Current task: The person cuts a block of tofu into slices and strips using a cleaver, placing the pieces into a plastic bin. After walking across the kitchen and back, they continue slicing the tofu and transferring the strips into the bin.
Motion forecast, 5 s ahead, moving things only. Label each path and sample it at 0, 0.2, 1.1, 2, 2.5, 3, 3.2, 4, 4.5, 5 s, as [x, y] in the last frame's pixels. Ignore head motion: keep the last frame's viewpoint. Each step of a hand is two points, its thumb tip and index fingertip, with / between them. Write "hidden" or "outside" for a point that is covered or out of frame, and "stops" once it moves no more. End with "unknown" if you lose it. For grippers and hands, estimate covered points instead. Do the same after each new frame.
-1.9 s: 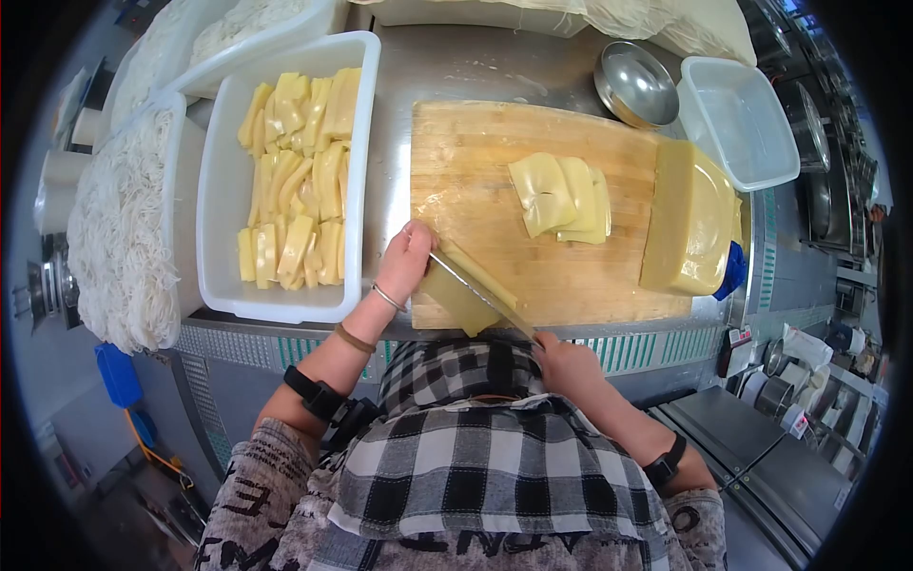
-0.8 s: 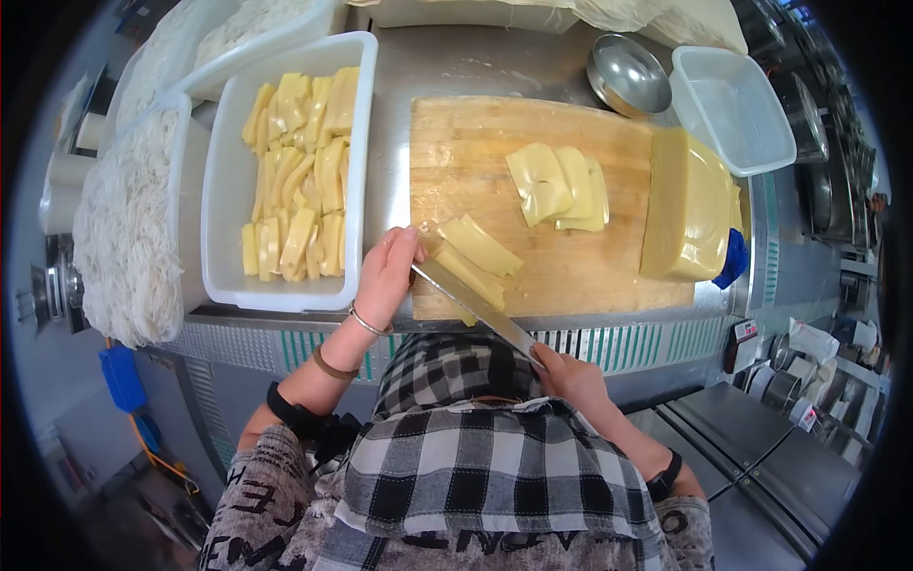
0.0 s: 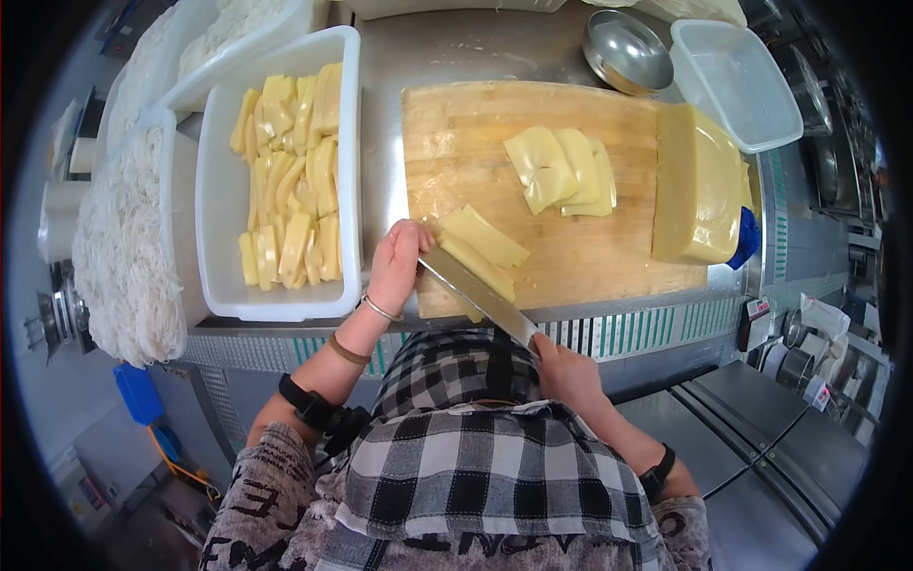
steel cleaver: [481, 294] [479, 288] [498, 259] [478, 274] [469, 269] [481, 256] [480, 253] [483, 244] [474, 265] [466, 258]
yellow tofu slab cut into strips: [475, 261] [474, 256] [469, 271] [447, 287] [446, 284] [448, 282] [447, 282] [475, 258] [471, 251] [471, 249]
left hand: [413, 224]/[422, 248] [414, 219]/[424, 242] [449, 279]/[426, 264] [397, 295]/[406, 277] [399, 285]/[414, 270] [405, 279]/[421, 266] [401, 286]/[419, 272] [436, 250]/[431, 229] [438, 268]/[426, 242] [433, 272]/[416, 249]
right hand: [545, 362]/[541, 344] [543, 353]/[540, 335] [552, 340]/[552, 326] [528, 353]/[529, 338] [510, 351]/[515, 335] [530, 325]/[537, 322] [532, 331]/[538, 325] [540, 308]/[548, 306] [529, 333]/[537, 325] [523, 333]/[531, 327]

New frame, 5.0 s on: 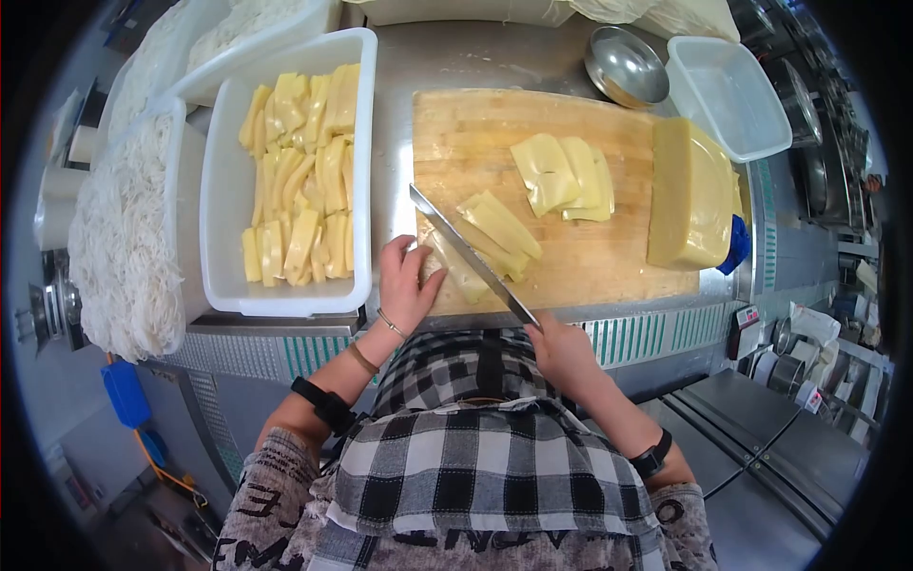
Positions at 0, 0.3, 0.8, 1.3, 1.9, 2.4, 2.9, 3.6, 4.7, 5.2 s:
steel cleaver: [474, 257] [463, 259] [497, 240] [579, 229] [595, 274] [561, 225] [550, 228] [553, 231] [542, 188] [626, 214]
yellow tofu slab cut into strips: [478, 250] [479, 251] [455, 268] [495, 249] [493, 264] [479, 246] [479, 243] [484, 241] [469, 201] [260, 202]
left hand: [439, 272]/[425, 248] [447, 275]/[439, 253] [447, 277]/[440, 257] [462, 283]/[489, 226] [520, 262]/[517, 227] [444, 265]/[431, 261] [484, 242]/[463, 247] [495, 230]/[488, 225] [462, 185]/[485, 176] [246, 192]/[265, 177]
right hand: [529, 330]/[536, 325] [509, 327]/[517, 324] [539, 310]/[549, 329] [602, 299]/[594, 311] [611, 345]/[611, 361] [608, 277]/[618, 295] [596, 270]/[611, 281] [602, 277]/[611, 280] [603, 286]/[606, 289] [642, 293]/[637, 308]

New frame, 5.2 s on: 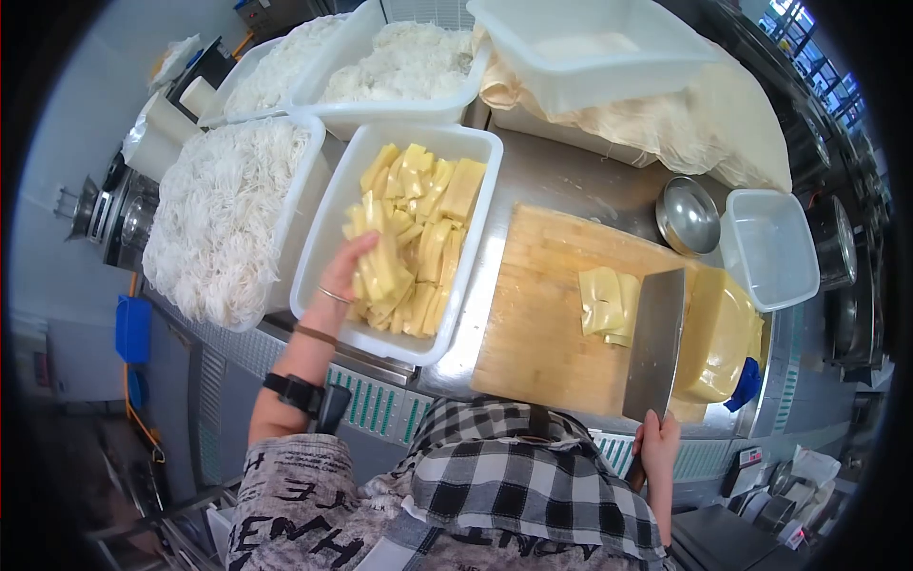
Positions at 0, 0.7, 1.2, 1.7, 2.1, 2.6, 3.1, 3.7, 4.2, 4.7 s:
steel cleaver: [655, 347] [669, 361] [660, 367] stops
yellow tofu slab cut into strips: [375, 250] [385, 230] hidden hidden hidden hidden hidden hidden hidden hidden
yellow tofu slice: [599, 298] [599, 298] [599, 298] [620, 310] [619, 313] [615, 320] [557, 331] [564, 343] [569, 349] [586, 358]
left hand: [373, 240]/[388, 232] [378, 223]/[355, 192] [596, 297]/[596, 260] [617, 308]/[618, 276] [601, 318]/[612, 300] [591, 322]/[601, 308] [527, 329]/[516, 306] [571, 333]/[563, 303] [584, 329]/[568, 301] [591, 335]/[582, 299]
right hand: [651, 411]/[645, 422] [649, 420]/[641, 429] [643, 424]/[646, 422] stops

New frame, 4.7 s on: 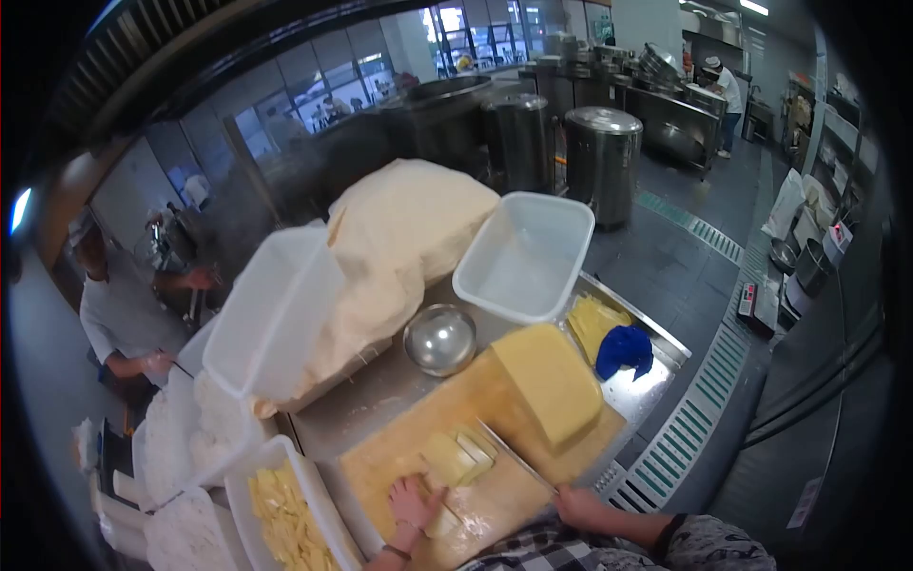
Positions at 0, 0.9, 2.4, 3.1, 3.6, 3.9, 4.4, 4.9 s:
yellow tofu slice: [449, 458] [447, 455] [416, 489] [420, 511] [420, 512] [420, 513] [427, 509] [427, 509]
left hand: [444, 492]/[417, 478] [436, 453]/[431, 418] [406, 491]/[408, 481] [411, 517]/[409, 509] [412, 515]/[413, 507] [412, 516]/[406, 520] [433, 493]/[413, 488] [440, 493]/[419, 486]
right hand: [556, 501]/[563, 499] [566, 481]/[569, 475] stops

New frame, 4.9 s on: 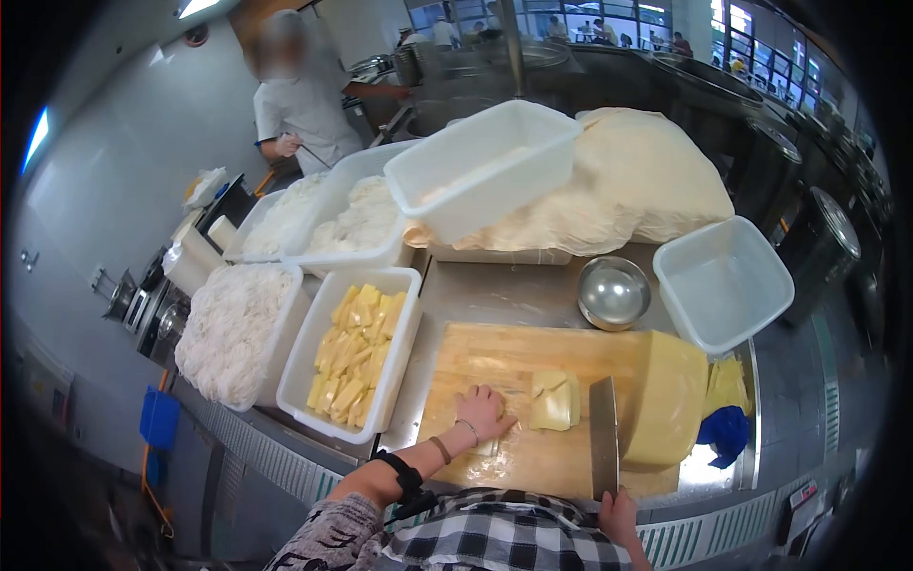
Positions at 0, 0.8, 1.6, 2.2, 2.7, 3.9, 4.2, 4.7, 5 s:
steel cleaver: [605, 438] [605, 438] [604, 437] [535, 412] [509, 403] [519, 425] [500, 423] [498, 415] [484, 422]
yellow tofu slice: [488, 427] [488, 427] [488, 427] [488, 417] [477, 421] [487, 434] [481, 440] stops
left hand: [508, 419]/[498, 399] [545, 371]/[532, 354] [481, 396]/[457, 362] [502, 434]/[481, 395] [484, 429]/[448, 409] [482, 441]/[475, 418] [469, 444]/[457, 429] stops
right hand: [606, 496]/[611, 493] [605, 495]/[610, 493] [605, 497]/[609, 489] [567, 464]/[570, 459] [550, 451]/[551, 444] [554, 477]/[556, 465] [530, 481]/[534, 469] [521, 468]/[526, 466] [511, 475]/[518, 473]

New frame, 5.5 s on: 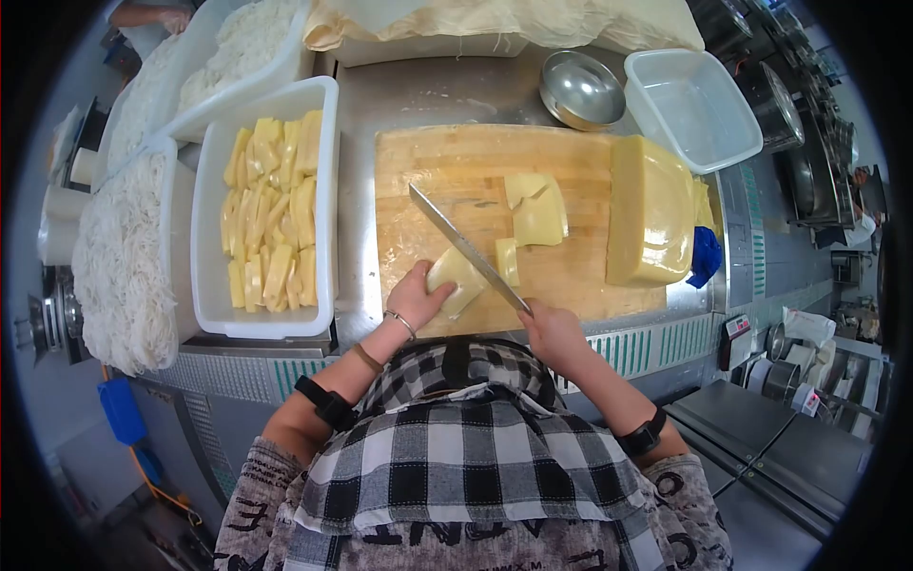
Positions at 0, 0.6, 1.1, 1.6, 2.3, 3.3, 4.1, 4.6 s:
steel cleaver: [471, 250] [468, 247] [455, 265] [455, 264] [444, 272] [521, 240] [587, 262] [558, 249]
yellow tofu slice: [459, 285] [459, 287] [461, 282] [460, 279] [461, 279] [463, 279] [484, 274] [465, 281]
yellow tofu slice: [456, 280] [456, 280] [459, 278] [458, 275] [460, 274] [464, 275] [485, 270] [466, 278]
left hand: [452, 286]/[432, 268] [449, 286]/[430, 269] [444, 287]/[428, 273] [438, 292]/[419, 277] [439, 296]/[423, 286] [461, 266]/[447, 245] [511, 256]/[501, 232] [488, 255]/[499, 246]
right hand: [523, 315]/[527, 311] [516, 310]/[520, 307] [504, 328]/[510, 325] [510, 329]/[515, 325] [499, 342]/[508, 339] [544, 321]/[550, 341] [592, 332]/[589, 348] [585, 315]/[585, 329]

